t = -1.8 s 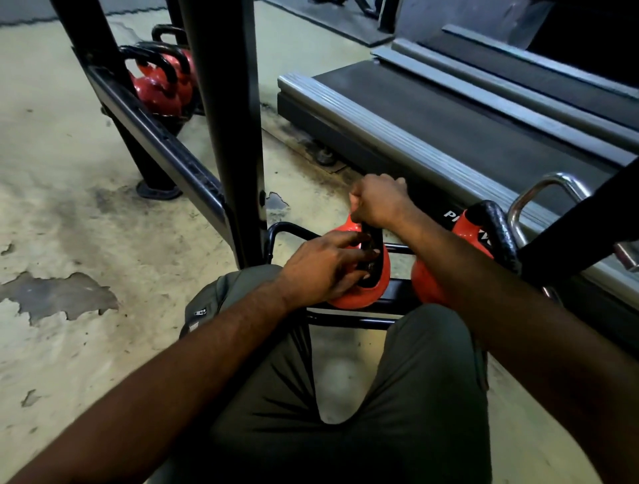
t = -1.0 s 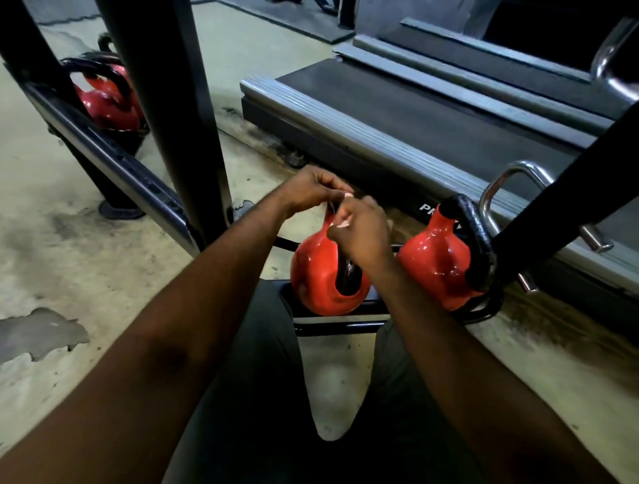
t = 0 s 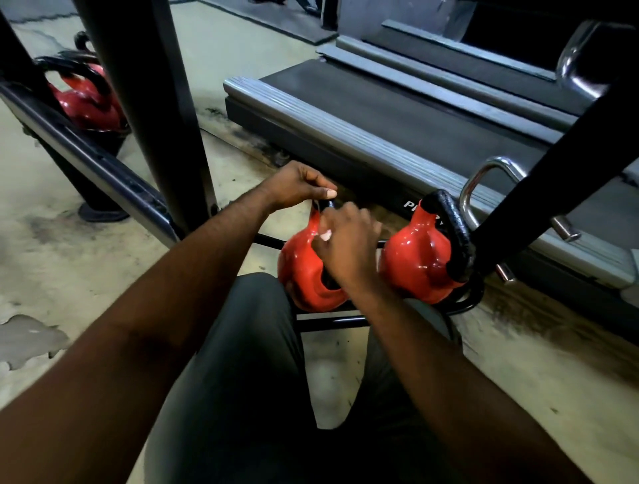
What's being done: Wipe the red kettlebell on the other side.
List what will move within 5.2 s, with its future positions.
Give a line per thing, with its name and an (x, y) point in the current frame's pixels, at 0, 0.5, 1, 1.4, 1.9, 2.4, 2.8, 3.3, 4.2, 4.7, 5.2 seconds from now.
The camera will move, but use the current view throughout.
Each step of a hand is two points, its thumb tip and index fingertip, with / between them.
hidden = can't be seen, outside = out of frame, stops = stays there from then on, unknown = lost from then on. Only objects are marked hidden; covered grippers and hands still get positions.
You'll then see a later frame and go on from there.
white wet wipe: (326, 234) (346, 223) (327, 243) (335, 256) (346, 274) (352, 240) (337, 242) (346, 251) (466, 251) (465, 264) (468, 251)
left hand: (330, 195)/(332, 191) (335, 189)/(337, 188) (339, 193)/(340, 191) (340, 192)/(342, 189) (335, 191)/(337, 188) (338, 192)/(342, 188) (335, 190)/(338, 187) (335, 197)/(338, 191) (467, 214)/(464, 205) (458, 209)/(457, 201) (466, 216)/(465, 208)
right hand: (319, 236)/(323, 228) (345, 234)/(336, 235) (330, 268)/(324, 248) (311, 283)/(319, 266) (356, 283)/(348, 273) (351, 229)/(337, 230) (348, 254)/(339, 240) (347, 252)/(341, 253) (455, 258)/(470, 247) (465, 270)/(472, 271) (462, 271)/(473, 257)

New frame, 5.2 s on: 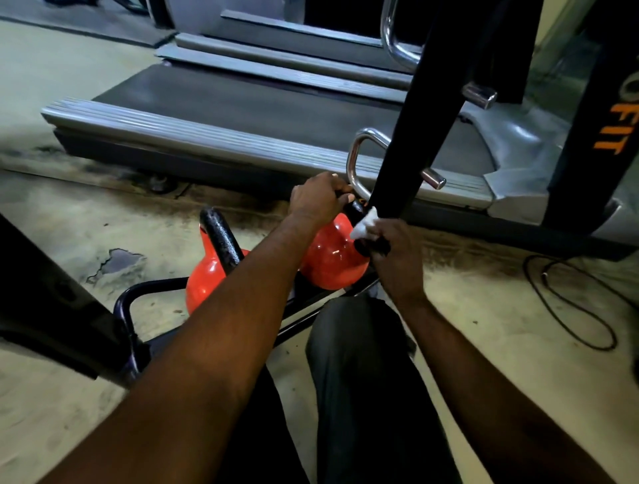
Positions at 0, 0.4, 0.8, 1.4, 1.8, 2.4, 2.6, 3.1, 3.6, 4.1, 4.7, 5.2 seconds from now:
white wet wipe: (365, 226) (365, 217) (375, 249) (374, 218) (363, 199) (360, 205) (356, 187) (328, 178) (318, 176) (318, 190) (338, 174) (331, 194)
left hand: (352, 194)/(350, 187) (352, 193)/(350, 184) (351, 197)/(347, 188) (344, 188)/(345, 185) (338, 200)/(339, 186) (375, 238)/(373, 223) (379, 238)/(376, 219) (367, 234)/(369, 218) (365, 229)/(360, 207) stops
right hand: (367, 245)/(371, 229) (375, 218)/(371, 217) (369, 249)/(375, 231) (374, 216)/(361, 217) (377, 204)/(366, 204) (358, 203)/(369, 208) (355, 187)/(357, 189) (323, 178)/(339, 172) (319, 174)/(328, 178) (315, 180)/(318, 174) (337, 174)/(344, 182) (332, 188)/(332, 183)

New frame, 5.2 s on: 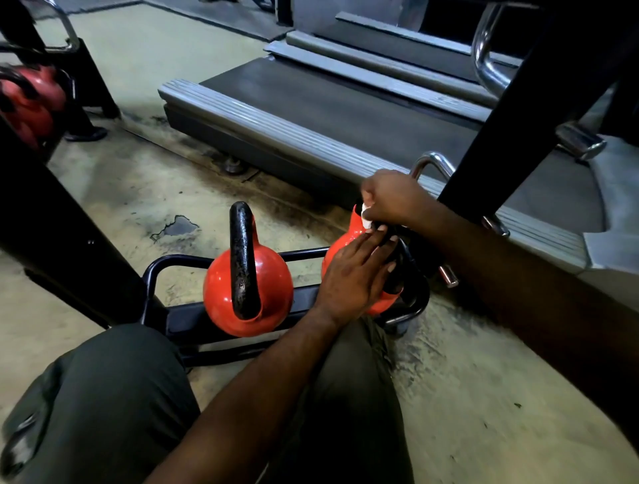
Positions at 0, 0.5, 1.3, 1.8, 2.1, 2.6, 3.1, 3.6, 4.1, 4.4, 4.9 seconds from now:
white wet wipe: (366, 217) (394, 216) (402, 226) (385, 242) (402, 230) (380, 251) (372, 247) (382, 267) (399, 284) (409, 272) (400, 268)
left hand: (388, 262)/(392, 236) (391, 280)/(399, 256) (376, 208)/(381, 203) (378, 205)/(379, 201) (378, 207)/(381, 201) (384, 221)/(386, 199) (387, 227)/(393, 214) (390, 226)/(393, 216) (391, 228)/(394, 216) (393, 233)/(398, 224) (381, 235)/(387, 225)
right hand: (370, 210)/(371, 205) (391, 220)/(393, 219) (389, 233)/(383, 237) (383, 253)/(387, 250) (394, 233)/(391, 235) (377, 257)/(379, 246) (396, 247)/(390, 251) (376, 267)/(382, 265) (396, 291)/(407, 285) (406, 277)/(402, 267) (396, 277)/(397, 271)

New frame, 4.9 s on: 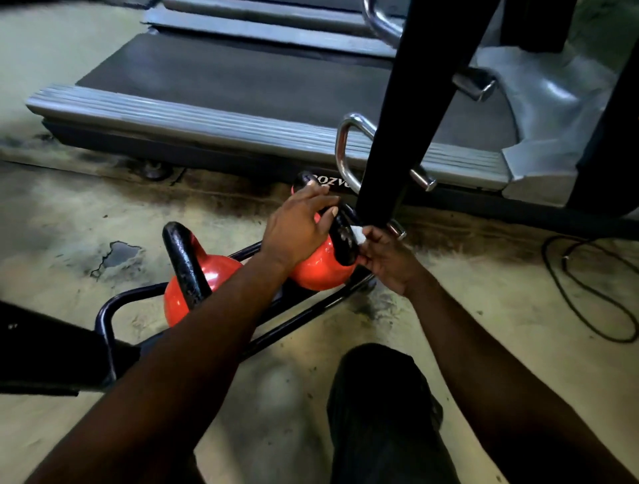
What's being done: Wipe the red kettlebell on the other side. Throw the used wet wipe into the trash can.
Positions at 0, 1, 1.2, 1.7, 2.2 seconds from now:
white wet wipe: (357, 234) hidden hidden hidden outside

